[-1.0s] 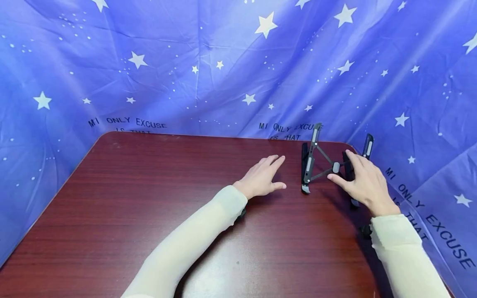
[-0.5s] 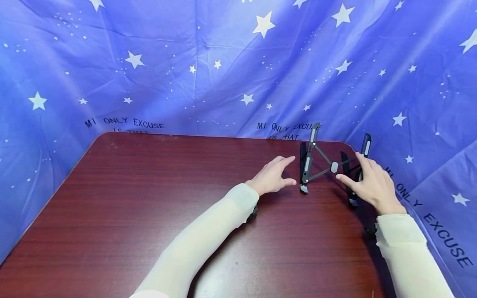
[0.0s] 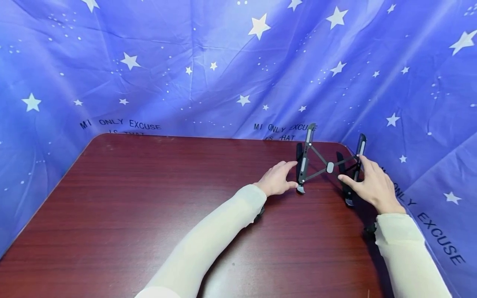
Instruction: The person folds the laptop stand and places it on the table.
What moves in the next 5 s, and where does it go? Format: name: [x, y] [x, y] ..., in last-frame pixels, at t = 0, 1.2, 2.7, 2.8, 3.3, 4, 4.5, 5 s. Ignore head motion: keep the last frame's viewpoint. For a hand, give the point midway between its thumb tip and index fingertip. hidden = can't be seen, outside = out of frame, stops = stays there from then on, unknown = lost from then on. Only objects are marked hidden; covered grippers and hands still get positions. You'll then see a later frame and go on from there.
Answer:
black folding laptop stand: [330, 167] [330, 168] [325, 168] [325, 168] [321, 168] [316, 167] stops
left hand: [302, 173] [306, 167] [300, 170] [300, 170] [295, 171] [290, 171] [294, 161] [293, 160]
right hand: [357, 165] [363, 169] [357, 169] [356, 169] [353, 169] [347, 169] stops

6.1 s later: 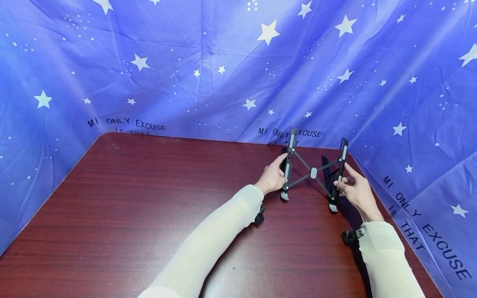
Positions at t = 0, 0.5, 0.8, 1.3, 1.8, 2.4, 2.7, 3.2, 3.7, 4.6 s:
black folding laptop stand: [313, 173] [310, 173] [307, 172] [304, 172] [300, 172] [295, 171] [293, 171] [292, 170] [292, 170] [288, 171]
left hand: [290, 167] [287, 166] [284, 167] [281, 167] [277, 167] [273, 166] [270, 166] [269, 160] [270, 157] [266, 157]
right hand: [346, 172] [342, 171] [340, 171] [336, 171] [332, 170] [327, 169] [324, 168] [326, 163] [326, 161] [321, 162]

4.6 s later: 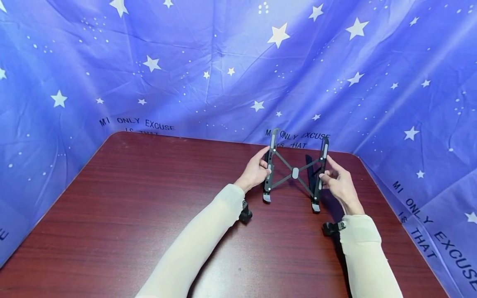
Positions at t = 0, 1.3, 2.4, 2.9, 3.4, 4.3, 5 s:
black folding laptop stand: [295, 173] [281, 172] [272, 172] [267, 171] [262, 171] [255, 170] [250, 170]
left hand: [273, 159] [259, 158] [249, 159] [244, 159] [239, 159] [230, 159] [226, 159]
right hand: [329, 165] [314, 163] [305, 163] [300, 162] [294, 161] [287, 160] [282, 159]

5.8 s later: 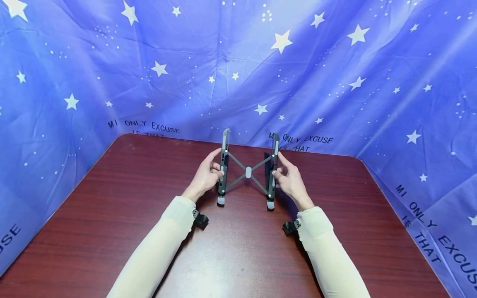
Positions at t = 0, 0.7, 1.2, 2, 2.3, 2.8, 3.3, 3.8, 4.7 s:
black folding laptop stand: [248, 172] [245, 172] [245, 172] [245, 171] [244, 171] [243, 170] [240, 168] stops
right hand: [280, 162] [276, 161] [276, 163] [275, 163] [275, 162] [271, 162] [267, 161] [265, 161] [259, 161]

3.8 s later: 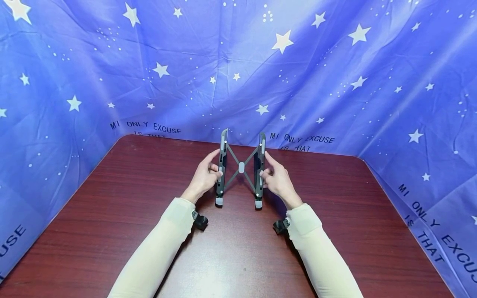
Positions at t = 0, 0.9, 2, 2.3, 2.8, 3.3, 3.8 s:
left hand: [223, 162] [225, 163] [229, 164] [230, 164] [232, 165] [235, 165] [236, 166]
right hand: [266, 161] [260, 161] [254, 162] [252, 161] [250, 162] stops

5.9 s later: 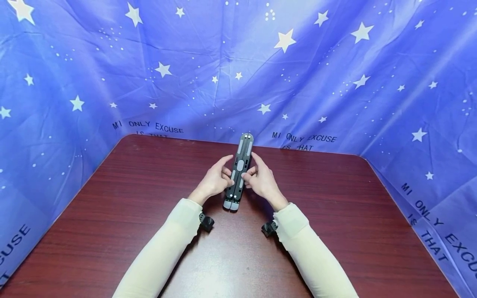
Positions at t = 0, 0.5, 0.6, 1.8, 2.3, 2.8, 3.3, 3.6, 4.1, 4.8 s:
left hand: [236, 170] [236, 172] [236, 172] [236, 172] [234, 184] [229, 196] [228, 199] [228, 198] [225, 193] [219, 187]
right hand: [250, 163] [251, 158] [252, 158] [255, 158] [262, 151] [258, 149] [256, 149] [256, 150] [259, 152] [262, 155]

